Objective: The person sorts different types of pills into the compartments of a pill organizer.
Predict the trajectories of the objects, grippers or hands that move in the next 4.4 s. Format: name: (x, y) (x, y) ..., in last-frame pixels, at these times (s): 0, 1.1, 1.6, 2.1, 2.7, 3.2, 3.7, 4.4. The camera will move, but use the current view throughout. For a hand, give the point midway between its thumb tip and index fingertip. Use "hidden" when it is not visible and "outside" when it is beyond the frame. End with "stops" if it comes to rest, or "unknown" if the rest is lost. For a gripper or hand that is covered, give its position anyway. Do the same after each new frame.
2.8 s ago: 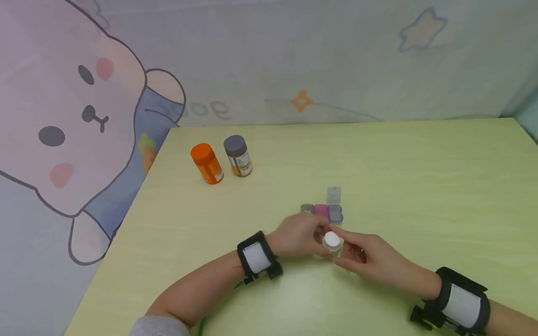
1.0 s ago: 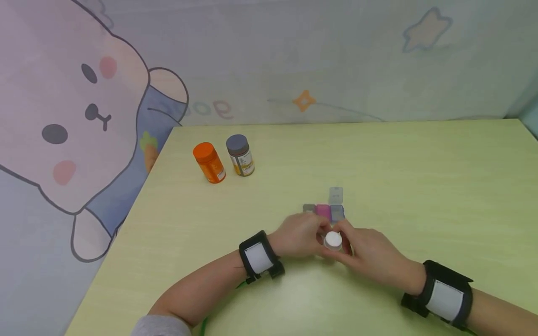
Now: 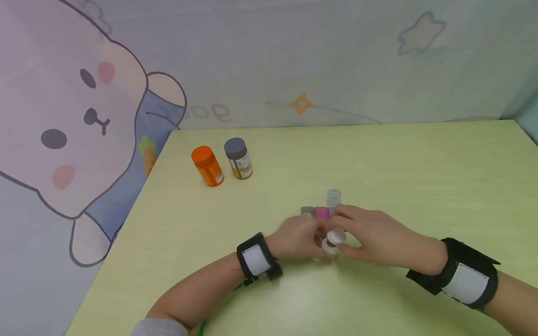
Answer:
small white pill bottle: (330, 246) (331, 246) (330, 247) (330, 247) (335, 238) (351, 212) (348, 210) (343, 211)
white bottle cap: (336, 236) (381, 220) (380, 220) (379, 221) (379, 221) hidden hidden hidden
left hand: (333, 243) (334, 244) (329, 227) (325, 211) (325, 215) (324, 216) unknown
right hand: (337, 235) (375, 219) (355, 229) (329, 240) (332, 233) (350, 210) (349, 207) (346, 208)

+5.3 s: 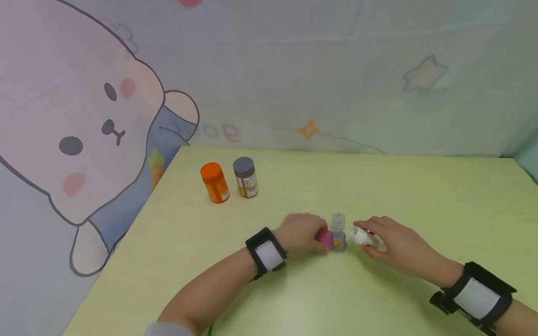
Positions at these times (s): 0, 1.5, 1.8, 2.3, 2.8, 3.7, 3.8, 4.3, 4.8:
small white pill bottle: (363, 238) (345, 278) (345, 278) (345, 275) (345, 276) stops
white bottle cap: hidden (385, 250) (382, 249) (377, 248) (357, 258) (348, 272) stops
left hand: (329, 237) (351, 267) (350, 270) (348, 272) stops
right hand: (358, 233) (378, 246) (377, 246) (372, 245) (354, 253) (347, 266) (347, 266) (346, 268) (348, 270)

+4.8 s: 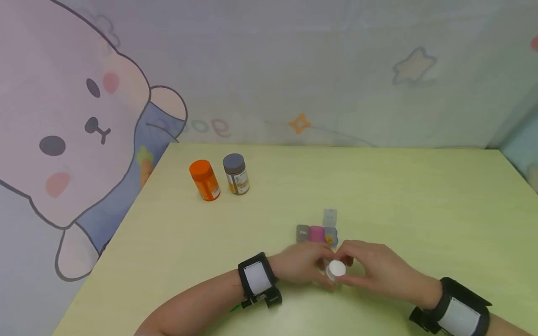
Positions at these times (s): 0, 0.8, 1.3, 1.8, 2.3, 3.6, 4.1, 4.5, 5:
small white pill bottle: (335, 273) (333, 273) (333, 274) (333, 274) (332, 273) (333, 275) (332, 274) (333, 273) (355, 259)
white bottle cap: (337, 268) (335, 269) (335, 268) (335, 267) (335, 267) (335, 267) (335, 268) (335, 267) (359, 253)
left hand: (338, 269) (337, 270) (334, 270) (336, 270) (335, 269) (334, 269) (334, 270) (336, 272) (333, 247)
right hand: (338, 264) (337, 266) (332, 265) (340, 263) (332, 263) (333, 265) (333, 268) (334, 268) (354, 251)

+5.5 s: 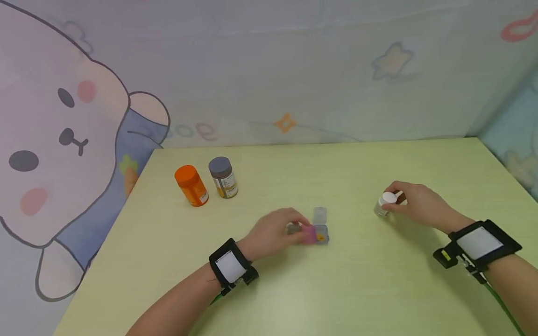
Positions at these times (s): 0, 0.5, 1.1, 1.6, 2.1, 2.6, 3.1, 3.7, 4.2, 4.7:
small white pill bottle: (385, 205) (393, 191) stops
white bottle cap: (389, 198) (397, 184) stops
left hand: (315, 226) (309, 227) (310, 228) (308, 231) (309, 231) (303, 232) (300, 233) (301, 233) (301, 234) (300, 214)
right hand: (381, 200) (387, 184) (327, 210) (326, 234) (328, 241) (311, 227) (309, 230) (311, 224) (309, 208) (316, 206)

